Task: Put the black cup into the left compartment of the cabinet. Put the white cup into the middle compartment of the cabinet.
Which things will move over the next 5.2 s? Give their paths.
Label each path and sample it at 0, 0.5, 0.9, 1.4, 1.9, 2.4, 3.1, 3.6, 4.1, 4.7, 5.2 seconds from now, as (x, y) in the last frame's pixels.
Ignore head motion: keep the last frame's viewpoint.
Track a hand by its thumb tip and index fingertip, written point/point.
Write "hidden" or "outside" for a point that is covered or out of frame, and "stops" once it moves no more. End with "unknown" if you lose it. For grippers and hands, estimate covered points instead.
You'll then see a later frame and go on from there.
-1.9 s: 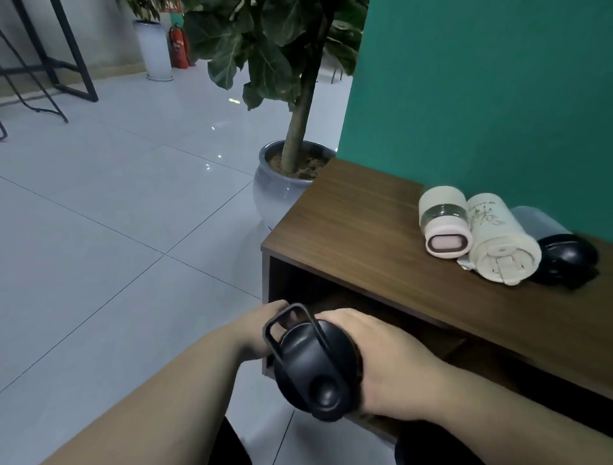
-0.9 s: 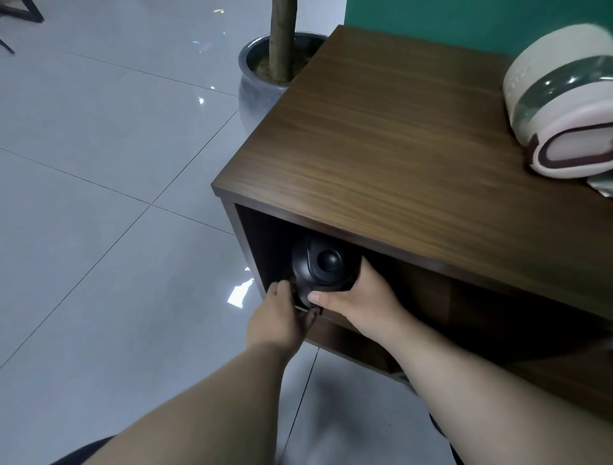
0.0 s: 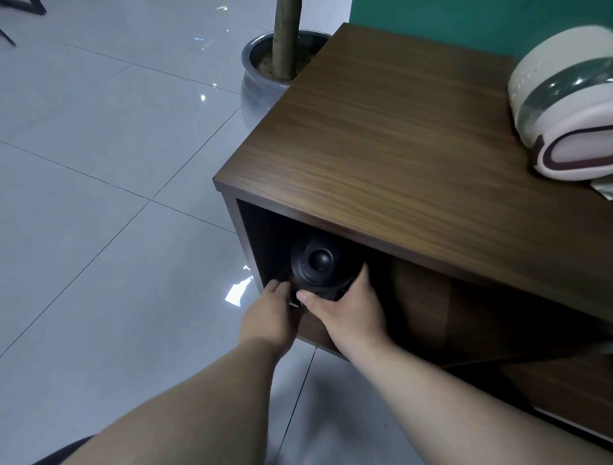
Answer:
glass cup with white sleeve and lid: (567, 104) (567, 104) (567, 104) (567, 104) (573, 85) (576, 89) (454, 392) (408, 310) (409, 303) (414, 305) (416, 305)
left hand: (296, 299)/(294, 302) (301, 307)/(292, 294) (317, 349)/(308, 330) (450, 286)/(462, 287) (453, 246)/(452, 269) (446, 286)/(446, 311) outside/(453, 389) (408, 357)/(395, 324) (402, 337)/(376, 295) (388, 340)/(379, 288) (383, 339)/(363, 277)
right hand: (293, 296)/(338, 263) (306, 323)/(343, 290) (370, 352)/(358, 309) outside (531, 103)/outside outside (465, 459)/(476, 313) (402, 337)/(425, 287) (400, 320)/(426, 291) (390, 318)/(437, 281) (387, 315)/(442, 286)

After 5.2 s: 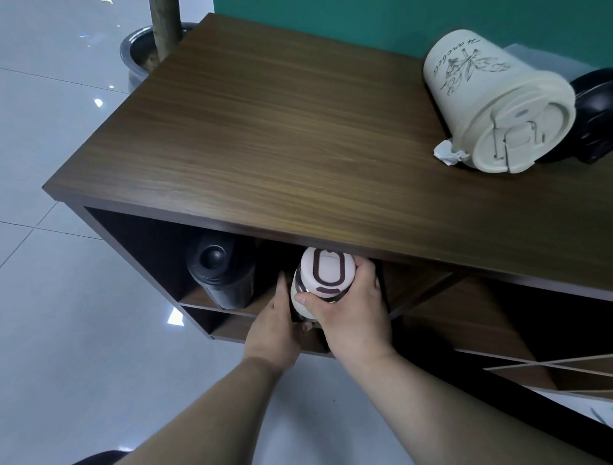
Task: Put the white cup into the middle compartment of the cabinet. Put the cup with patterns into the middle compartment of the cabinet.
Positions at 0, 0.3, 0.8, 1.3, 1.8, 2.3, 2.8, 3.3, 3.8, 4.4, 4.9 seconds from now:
cream cup with floral pattern: (498, 102) (498, 102) (498, 102) (498, 102) (497, 83) (480, 98) outside (496, 330) (464, 308) stops
left hand: (305, 320)/(278, 266) (307, 320)/(280, 269) (307, 336)/(279, 279) (367, 372)/(370, 345) (490, 302)/(489, 266) (426, 303)/(437, 281) outside/(464, 375) (492, 381)/(466, 325) (453, 341)/(429, 297) (436, 328)/(409, 306) (428, 326)/(405, 305)
right hand: (294, 297)/(341, 259) (294, 302)/(339, 257) (300, 335)/(362, 268) (473, 335)/(488, 282) (485, 83)/(556, 127) (540, 93)/(567, 126) outside (517, 384)/(525, 291) (471, 332)/(476, 308) (466, 332)/(478, 303) (458, 325)/(483, 287)

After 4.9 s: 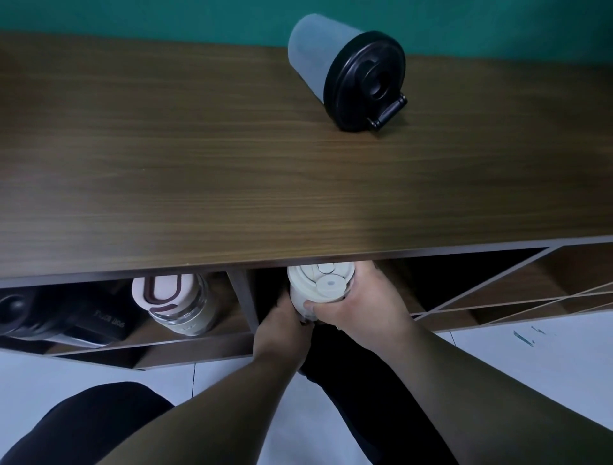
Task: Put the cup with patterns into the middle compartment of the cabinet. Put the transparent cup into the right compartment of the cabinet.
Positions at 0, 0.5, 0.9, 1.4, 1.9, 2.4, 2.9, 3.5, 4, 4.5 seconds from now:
translucent shaker cup with black lid: (347, 72) (347, 72) (347, 72) (343, 69) (345, 77) (459, 293) (410, 316) (399, 287) stops
left hand: (313, 307)/(295, 292) (321, 347)/(291, 293) (330, 348)/(330, 322) (237, 178)/(239, 161) (242, 169)/(231, 133) (416, 437)/(399, 265) (409, 362)/(402, 323) (397, 313)/(370, 287) stops
right hand: (302, 307)/(326, 263) (336, 328)/(349, 246) (402, 316)/(384, 285) (340, 51)/(444, 72) (331, 51)/(407, 60) (578, 353)/(525, 190) (421, 365)/(445, 271) (407, 310)/(410, 253) (403, 305)/(413, 252) (401, 303)/(415, 248)

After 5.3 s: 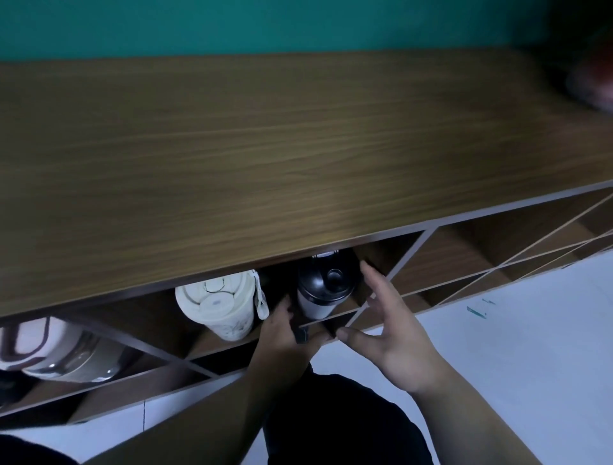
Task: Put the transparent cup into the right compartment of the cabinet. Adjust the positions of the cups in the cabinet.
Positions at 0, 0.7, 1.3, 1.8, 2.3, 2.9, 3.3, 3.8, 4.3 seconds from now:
glass cup with white sleeve and lid: (62, 351) (62, 351) (62, 351) (62, 351) (62, 351) (61, 337) (58, 345) (58, 343) (41, 350)
left hand: (328, 334)/(319, 301) (237, 356)/(183, 307) (228, 322)/(207, 289) (228, 323)/(210, 287) (199, 404)/(196, 390) (67, 377)/(4, 351) (70, 386)/(41, 341) (76, 374)/(50, 341) (74, 382)/(50, 362)
right hand: (333, 327)/(361, 258) (180, 338)/(225, 261) (190, 320)/(224, 266) (190, 321)/(224, 268) (107, 415)/(125, 386) outside/(35, 314) outside/(21, 326) outside/(27, 326) outside/(7, 343)

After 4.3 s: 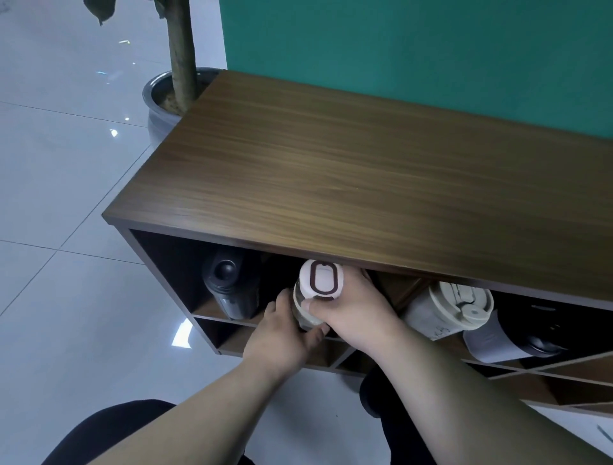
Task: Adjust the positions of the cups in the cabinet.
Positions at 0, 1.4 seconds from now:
left hand: (324, 324)/(297, 302) (244, 298)/(221, 296)
right hand: (301, 305)/(313, 279) (221, 292)/(246, 250)

